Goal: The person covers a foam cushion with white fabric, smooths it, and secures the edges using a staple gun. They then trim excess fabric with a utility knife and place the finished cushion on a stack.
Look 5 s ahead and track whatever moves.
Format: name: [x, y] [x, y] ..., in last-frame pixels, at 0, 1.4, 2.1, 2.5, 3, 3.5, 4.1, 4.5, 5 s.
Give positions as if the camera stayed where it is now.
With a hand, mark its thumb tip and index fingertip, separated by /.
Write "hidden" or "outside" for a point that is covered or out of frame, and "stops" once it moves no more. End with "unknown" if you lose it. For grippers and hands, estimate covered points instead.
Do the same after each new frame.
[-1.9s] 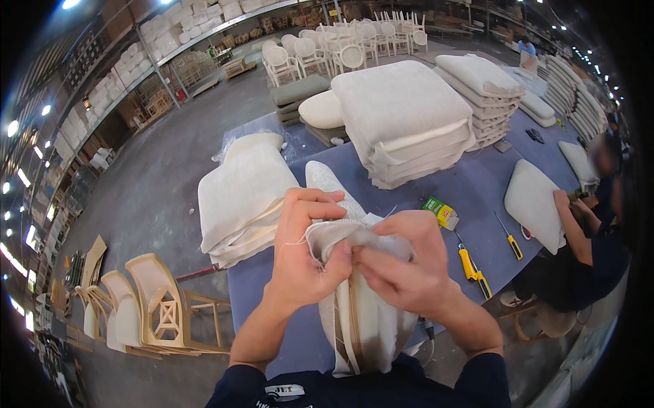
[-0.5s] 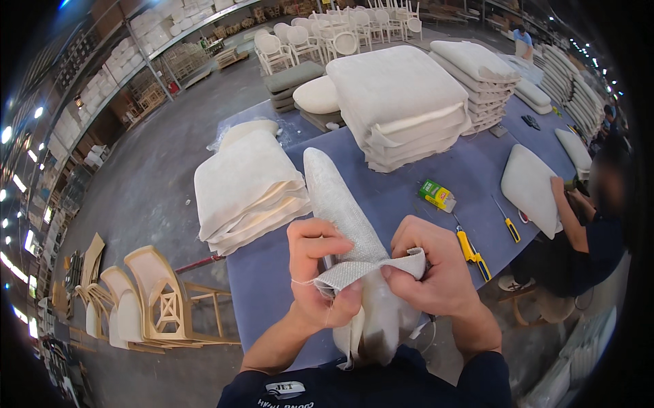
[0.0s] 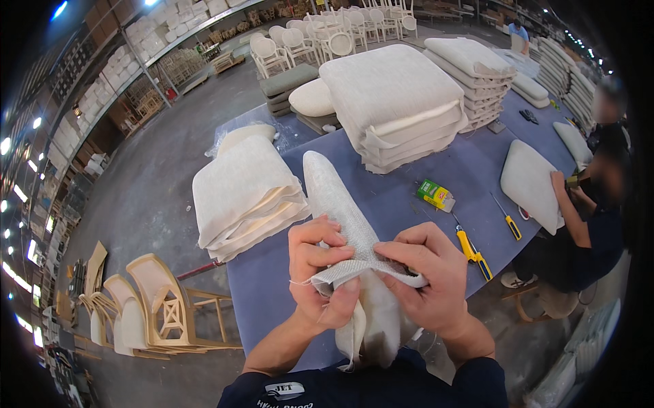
white fabric-covered seat cushion: [353, 260] [345, 225] [316, 196] [295, 183] [270, 189] [273, 183] [283, 217] [292, 222] [289, 229]
left hand: [357, 278]/[347, 251] [378, 297]/[350, 289] [330, 274]/[314, 259] [318, 236]/[292, 233] [284, 228]/[266, 226] [267, 224]/[265, 214] [292, 197]/[314, 166] [315, 198]/[329, 170] [303, 220]/[314, 182]
right hand: [381, 273]/[380, 248] [352, 275]/[363, 260] [320, 266]/[323, 244] [307, 234]/[305, 220] [272, 230]/[268, 205] [279, 225]/[275, 202] [302, 231]/[290, 214] [313, 243]/[301, 222] [429, 264]/[437, 245]

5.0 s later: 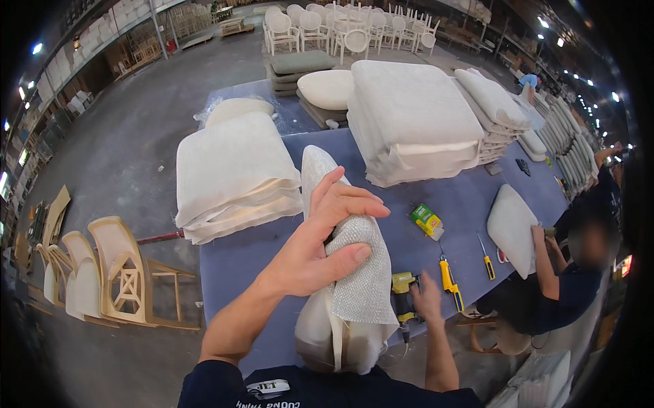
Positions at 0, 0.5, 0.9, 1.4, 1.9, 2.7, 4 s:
white fabric-covered seat cushion: [342, 263] [346, 278] [340, 287] [320, 283] [311, 278] [312, 264] [339, 335]
yellow and black pneumatic staple gun: [406, 296] [412, 298] [493, 354] [308, 389] [207, 349] [195, 287] [443, 351]
left hand: [366, 258]/[379, 215] [373, 272]/[393, 234] [372, 281]/[395, 245] [355, 277]/[378, 241] [347, 277]/[373, 240] [353, 269]/[382, 228] [303, 297]/[324, 252]
right hand: [413, 288]/[423, 271] [408, 298]/[423, 275] [493, 305]/[509, 268] [444, 346]/[400, 292] [431, 332]/[383, 281] [428, 329]/[384, 265] [416, 347]/[440, 317]

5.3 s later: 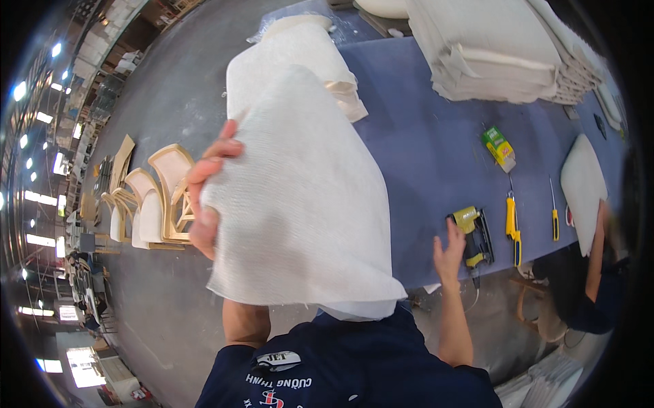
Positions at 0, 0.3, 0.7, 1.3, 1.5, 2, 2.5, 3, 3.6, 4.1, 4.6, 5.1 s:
white fabric-covered seat cushion: [301, 204] [305, 214] [293, 215] [309, 187] [276, 205] [254, 209] [271, 208] [262, 204] [276, 192] [280, 180] [253, 176] [258, 176]
left hand: [211, 221]/[222, 165] [178, 207]/[184, 170] [187, 239]/[191, 220] [296, 250]/[307, 236] [259, 237]/[247, 198] [274, 164]/[223, 140] [241, 127]/[249, 114] [250, 143]/[244, 134] [268, 133]/[255, 126] [282, 164]/[265, 157] [257, 204]/[239, 170] [261, 219]/[225, 176]
right hand: [435, 241]/[451, 219] [397, 251]/[384, 243] [403, 168]/[377, 153] [244, 76]/[247, 94] [267, 77]/[259, 102] [240, 205]/[221, 119] [306, 125]/[304, 91] [285, 157]/[283, 94] [321, 140]/[298, 92] [327, 154]/[301, 109] [273, 202]/[259, 188] [267, 210]/[265, 200]

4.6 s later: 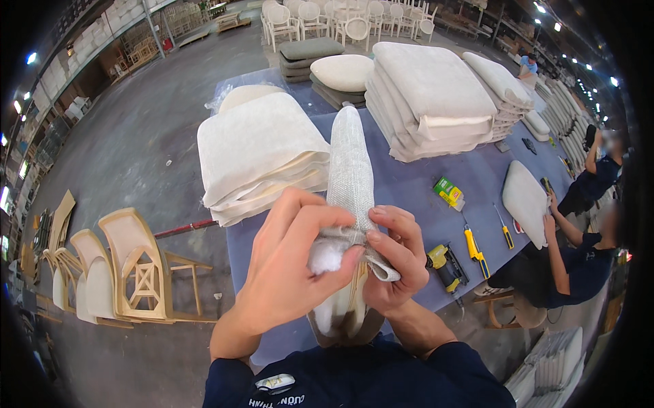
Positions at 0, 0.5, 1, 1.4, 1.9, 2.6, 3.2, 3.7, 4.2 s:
white fabric-covered seat cushion: [347, 226] [351, 226] [371, 225] [377, 212] [377, 199] [391, 159] [390, 145] [408, 153] [424, 183]
left hand: [348, 254]/[348, 219] [338, 271]/[337, 225] [387, 270]/[399, 218] [399, 267]/[402, 219] [401, 249]/[382, 224] [410, 195]/[405, 189] [417, 184]/[404, 164] [400, 192]/[405, 177] [426, 171]/[440, 157]
right hand: [356, 251]/[363, 235] [355, 258]/[367, 246] [419, 269]/[401, 244] [445, 254]/[420, 258] [397, 259]/[398, 252] [405, 222]/[403, 222] [426, 197]/[409, 202] [414, 197]/[416, 197] [408, 202]/[415, 191]

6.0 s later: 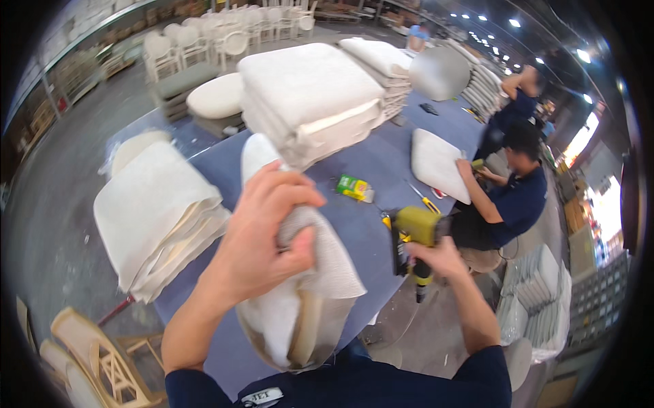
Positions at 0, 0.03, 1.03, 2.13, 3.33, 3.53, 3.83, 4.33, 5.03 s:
white fabric-covered seat cushion: [291, 260] [291, 257] [256, 262] [272, 247] [267, 309] [250, 307] [207, 322] [286, 301] [335, 296]
yellow and black pneumatic staple gun: [417, 240] [424, 231] [356, 301] [388, 278] [401, 276] [384, 278] [360, 262] hidden hidden
left hand: [289, 234]/[310, 204] [289, 235]/[310, 204] [289, 256]/[307, 214] [312, 241]/[328, 200] [302, 325]/[317, 290] [280, 349]/[294, 313] [226, 400]/[233, 378] [312, 385]/[325, 358] [240, 300]/[256, 299]
right hand: [404, 247]/[405, 235] [411, 243]/[411, 228] [375, 337]/[347, 243] [390, 300]/[373, 228] [391, 283]/[396, 255] [377, 277]/[380, 252] [356, 267]/[357, 243] [336, 224]/[319, 210] [395, 241]/[394, 211]

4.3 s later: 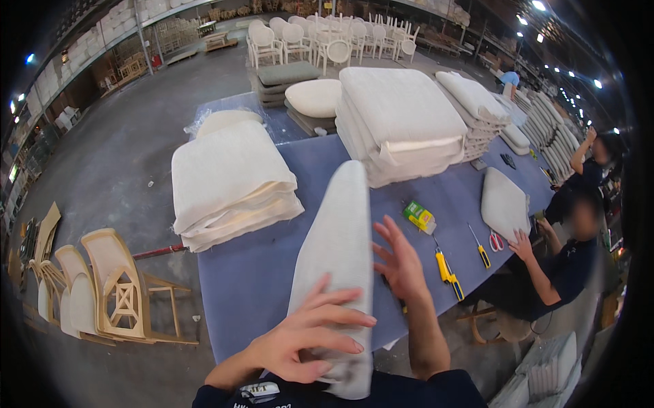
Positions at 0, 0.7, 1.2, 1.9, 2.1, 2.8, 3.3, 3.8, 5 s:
white fabric-covered seat cushion: [335, 275] [369, 307] [285, 273] [269, 270] [270, 271] [276, 288] [259, 263] [281, 249] [274, 257]
left hand: [321, 359]/[345, 338] [280, 281]/[294, 287] [177, 307]/[199, 286] [175, 289]/[198, 277] [174, 297]/[199, 284] [185, 314]/[208, 298] [184, 279]/[197, 265] [189, 294]/[190, 277] [197, 299]/[195, 286]
right hand: [396, 237]/[384, 222] [441, 274]/[449, 247] [397, 226]/[379, 220] [248, 244]/[246, 212] [234, 208]/[231, 139] [263, 285]/[276, 245] [252, 239]/[254, 221] [184, 283]/[186, 236] [265, 238]/[284, 228]

